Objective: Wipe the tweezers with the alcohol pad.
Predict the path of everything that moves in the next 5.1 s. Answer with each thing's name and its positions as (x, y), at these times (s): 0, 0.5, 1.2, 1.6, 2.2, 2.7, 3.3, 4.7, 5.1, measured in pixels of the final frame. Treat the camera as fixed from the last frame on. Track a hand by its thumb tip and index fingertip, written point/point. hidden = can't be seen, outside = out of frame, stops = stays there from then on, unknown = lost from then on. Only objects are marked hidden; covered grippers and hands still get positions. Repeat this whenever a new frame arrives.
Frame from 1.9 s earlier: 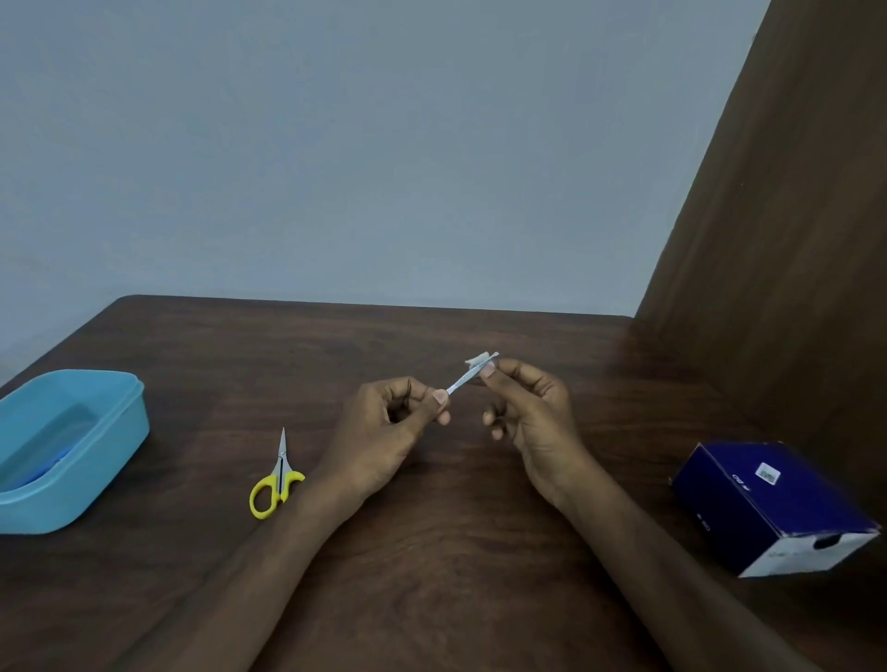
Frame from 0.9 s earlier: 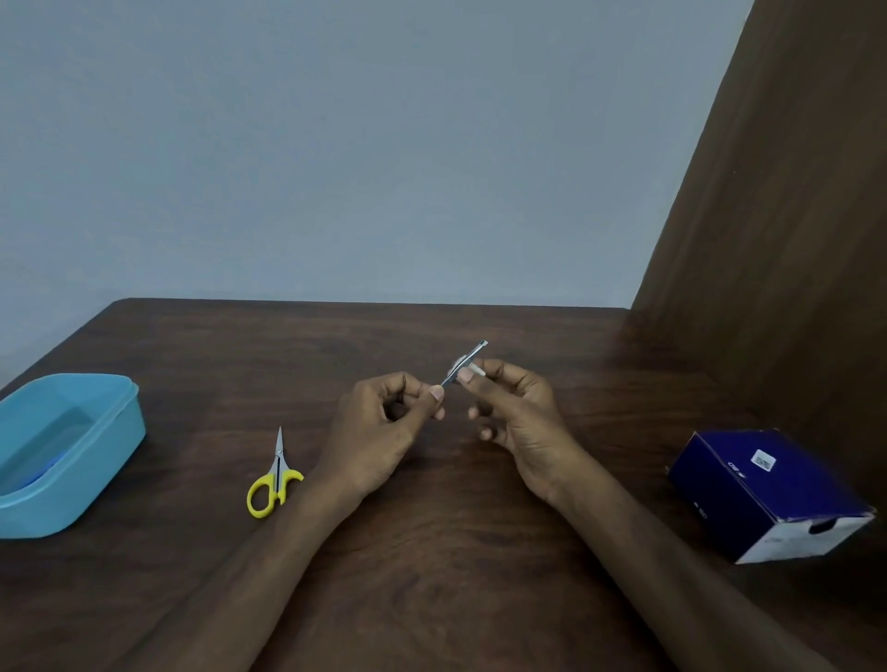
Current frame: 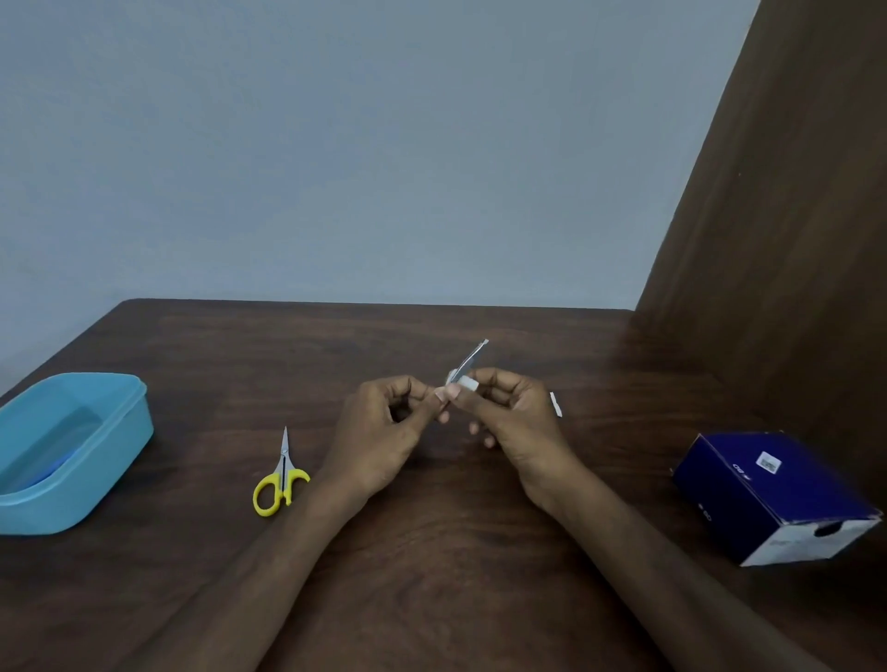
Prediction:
metal tweezers: (466, 364) (431, 374) (420, 376) (434, 379) (448, 408) (454, 419) (439, 396) (436, 394) (447, 399)
small white alcohol pad: (464, 381) (458, 385) (442, 397) (456, 395) (457, 389) (460, 387) (459, 402) stops
left hand: (448, 385)/(444, 418) (427, 372)/(435, 370) (420, 366)/(417, 376) (433, 368)/(425, 377) (438, 376)/(433, 382) (445, 385)/(441, 387) (435, 380)/(428, 389) (422, 370)/(421, 376) (436, 372)/(436, 376)
right hand: (452, 388)/(454, 387) (453, 388)/(450, 395) (438, 407)/(437, 377) (448, 395)/(447, 384) (448, 388)/(450, 389) (447, 392)/(453, 391) (448, 405)/(452, 405) (452, 402)/(456, 404) (460, 401)/(452, 409)

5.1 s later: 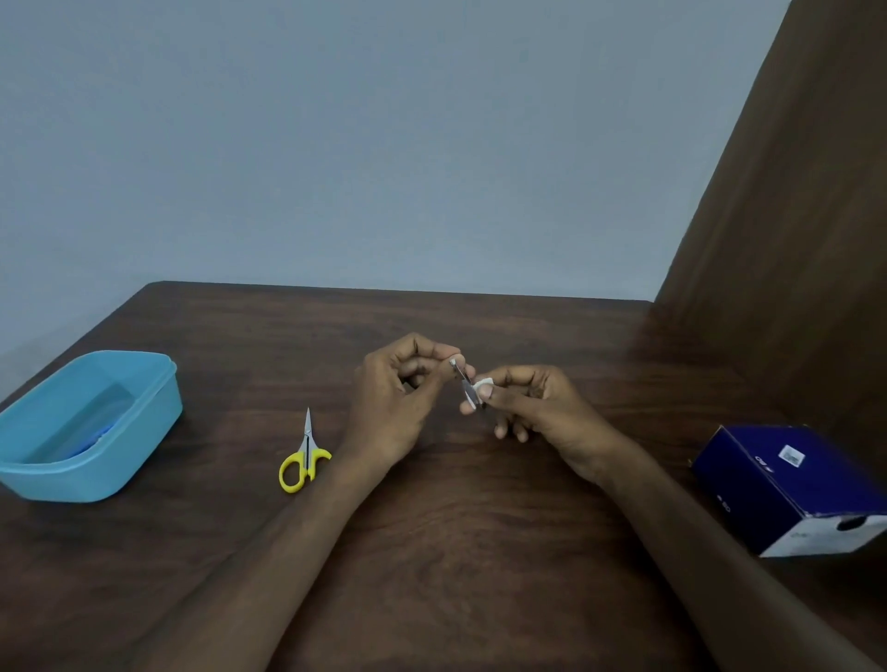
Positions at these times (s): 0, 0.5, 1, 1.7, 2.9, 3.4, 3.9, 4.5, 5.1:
metal tweezers: (467, 385) (488, 418) (490, 417) (492, 360) (506, 382) (486, 362) (509, 363) (499, 354) (492, 341)
small white alcohol pad: (482, 384) (497, 408) (499, 406) (501, 356) (542, 334) (480, 381) (513, 338) (512, 354) (490, 364)
left hand: (457, 358)/(457, 362) (481, 376)/(476, 379) (479, 375)/(477, 379) (495, 397)/(496, 410) (503, 419)/(492, 437) (487, 397)/(478, 418) (487, 388)/(490, 409) (478, 380)/(471, 401) (466, 364)/(458, 386)
right hand: (480, 387)/(472, 395) (479, 421)/(505, 420) (490, 419)/(505, 418) (490, 364)/(513, 372) (541, 334)/(551, 334) (479, 380)/(487, 361) (519, 341)/(506, 341) (518, 355)/(515, 353) (488, 364)/(481, 370)

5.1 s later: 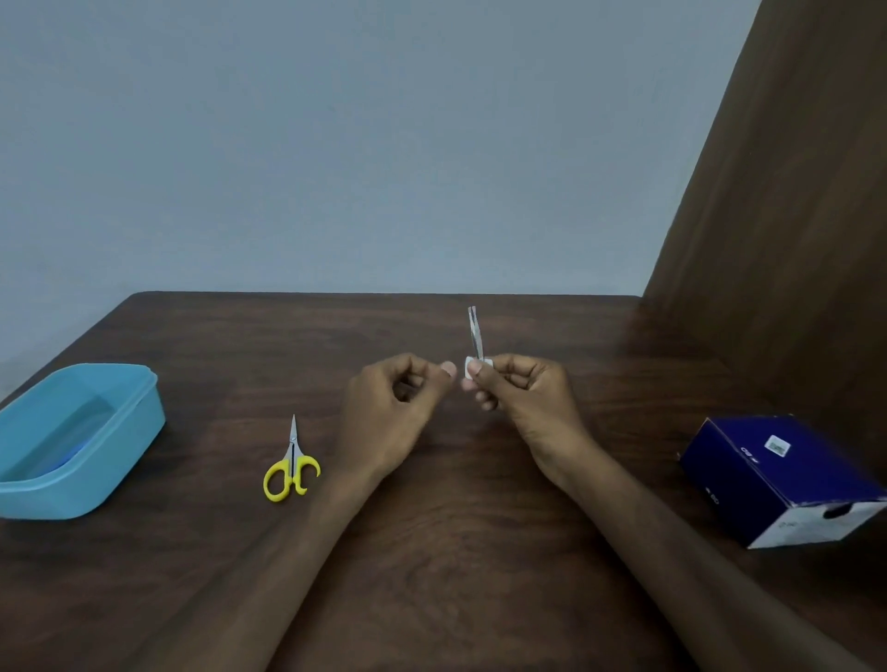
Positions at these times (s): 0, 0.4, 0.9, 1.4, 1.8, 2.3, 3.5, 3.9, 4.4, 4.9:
metal tweezers: (477, 341) (449, 358) (443, 354) (450, 365) (459, 377) (477, 365) (468, 373) (466, 362) (430, 367) (61, 366)
small white alcohol pad: (475, 364) (464, 405) (477, 370) (458, 367) (464, 366) (493, 347) (474, 364) (487, 355) (464, 399) (428, 454)
left hand: (450, 365)/(444, 387) (436, 362)/(446, 351) (430, 355)/(429, 354) (456, 373)/(449, 384) (462, 386)/(451, 386) (465, 383)/(456, 370) (454, 386)/(455, 385) (450, 380)/(454, 379) (421, 387)/(422, 376) (51, 390)/(43, 394)
right hand: (473, 364)/(467, 371) (456, 379)/(443, 413) (485, 367)/(477, 360) (464, 367)/(456, 350) (461, 369)/(461, 361) (486, 350)/(493, 346) (483, 361)/(483, 351) (496, 350)/(494, 345) (471, 389)/(469, 391) (426, 447)/(428, 449)

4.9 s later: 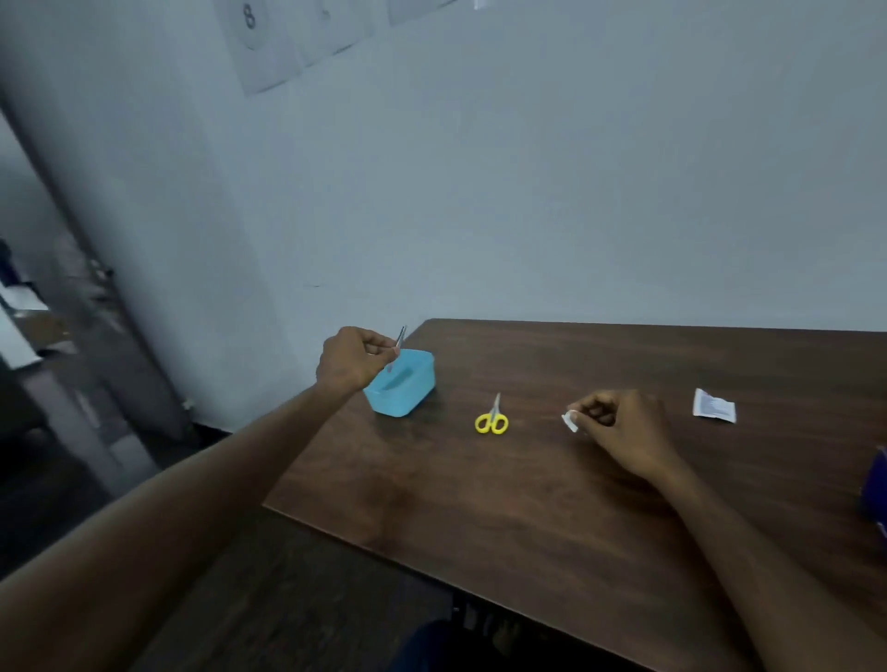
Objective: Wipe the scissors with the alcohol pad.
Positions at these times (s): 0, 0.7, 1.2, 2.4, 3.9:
small white alcohol pad: (570, 421) (573, 421) (573, 420) (593, 416) (573, 389)
yellow-handled scissors: (493, 416) (493, 416) (493, 416) (502, 413) (559, 373)
left hand: (395, 351)/(393, 352) (389, 372)/(376, 372) (441, 366)/(440, 366) (504, 417)/(493, 402) (549, 379)/(548, 385)
right hand: (570, 418)/(569, 416) (573, 420)/(573, 419) (576, 418)/(572, 418) (600, 414)/(594, 411) (583, 391)/(572, 385)

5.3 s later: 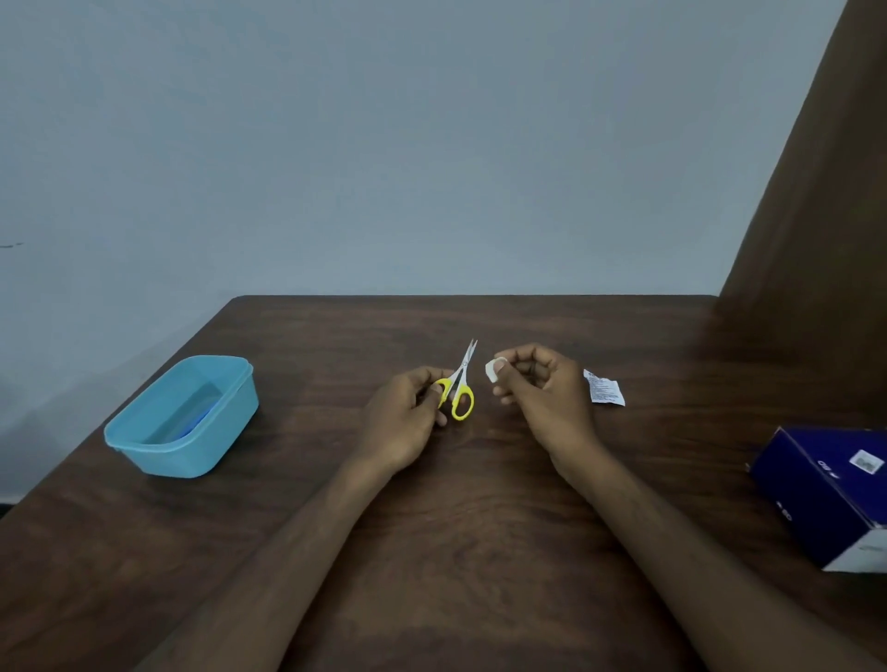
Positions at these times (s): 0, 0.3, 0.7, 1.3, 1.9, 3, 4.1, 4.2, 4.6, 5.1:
small white alcohol pad: (493, 370) (467, 395) (489, 373) (504, 359) (490, 366) (506, 354) (512, 346) (498, 361) (477, 370) (510, 343)
yellow-handled scissors: (460, 380) (467, 384) (464, 384) (475, 388) (482, 393) (480, 391) (477, 388) stops
left hand: (435, 383)/(459, 378) (455, 383)/(468, 386) (468, 394)/(455, 381) (486, 406)/(461, 387) (493, 416)/(466, 394) (491, 411)/(463, 395) (484, 408)/(461, 394) (484, 406)/(460, 394) (482, 401)/(459, 398) (483, 403)/(459, 406)
right hand: (497, 363)/(498, 364) (467, 390)/(468, 389) (493, 368)/(495, 369) (507, 353)/(510, 353) (494, 359)/(499, 356) (519, 353)/(520, 346) (517, 350)/(521, 346) (504, 363)/(503, 360) (493, 375)/(479, 374) (518, 343)/(516, 341)

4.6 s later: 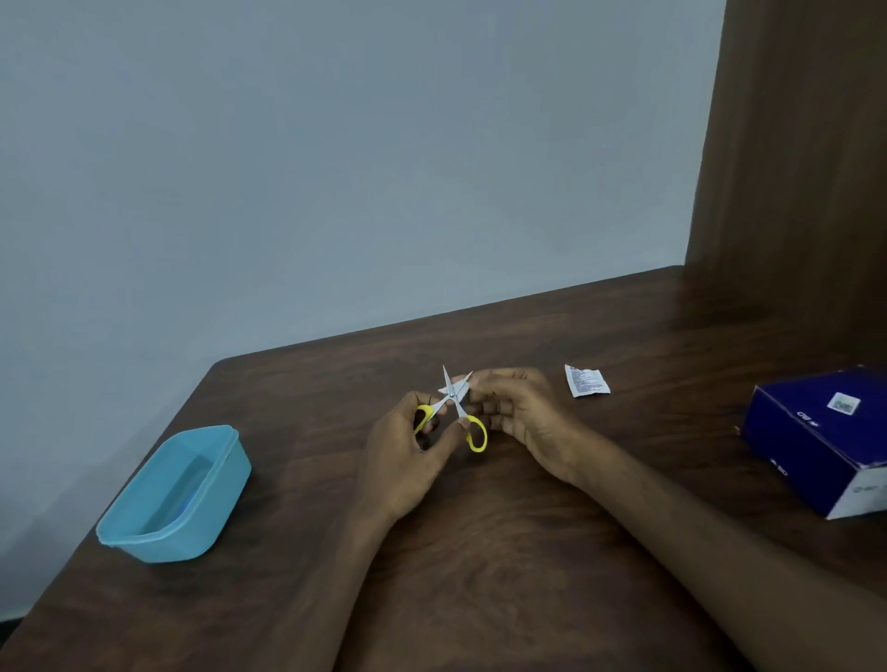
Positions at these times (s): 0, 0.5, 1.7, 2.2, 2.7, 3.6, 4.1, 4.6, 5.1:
small white alcohol pad: (456, 389) (484, 356) (451, 404) (448, 401) (454, 406) (447, 402) (470, 394) (455, 398) (455, 402)
yellow-handled scissors: (453, 403) (455, 406) (454, 417) (435, 395) (441, 406) (442, 407) (438, 398) (435, 399) (440, 404)
left hand: (467, 419)/(445, 421) (469, 421)/(447, 428) (469, 427)/(446, 441) (453, 404)/(440, 420) (427, 387)/(437, 404) (429, 395)/(433, 402) (422, 387)/(426, 395) (418, 386)/(422, 395) (428, 387)/(428, 393)
right hand: (473, 391)/(458, 393) (492, 355)/(489, 353) (456, 397)/(458, 398) (455, 396)/(458, 397) (466, 398)/(462, 398) (456, 420)/(456, 417) (480, 396)/(482, 399) (468, 396)/(466, 395) (473, 394)/(475, 398)

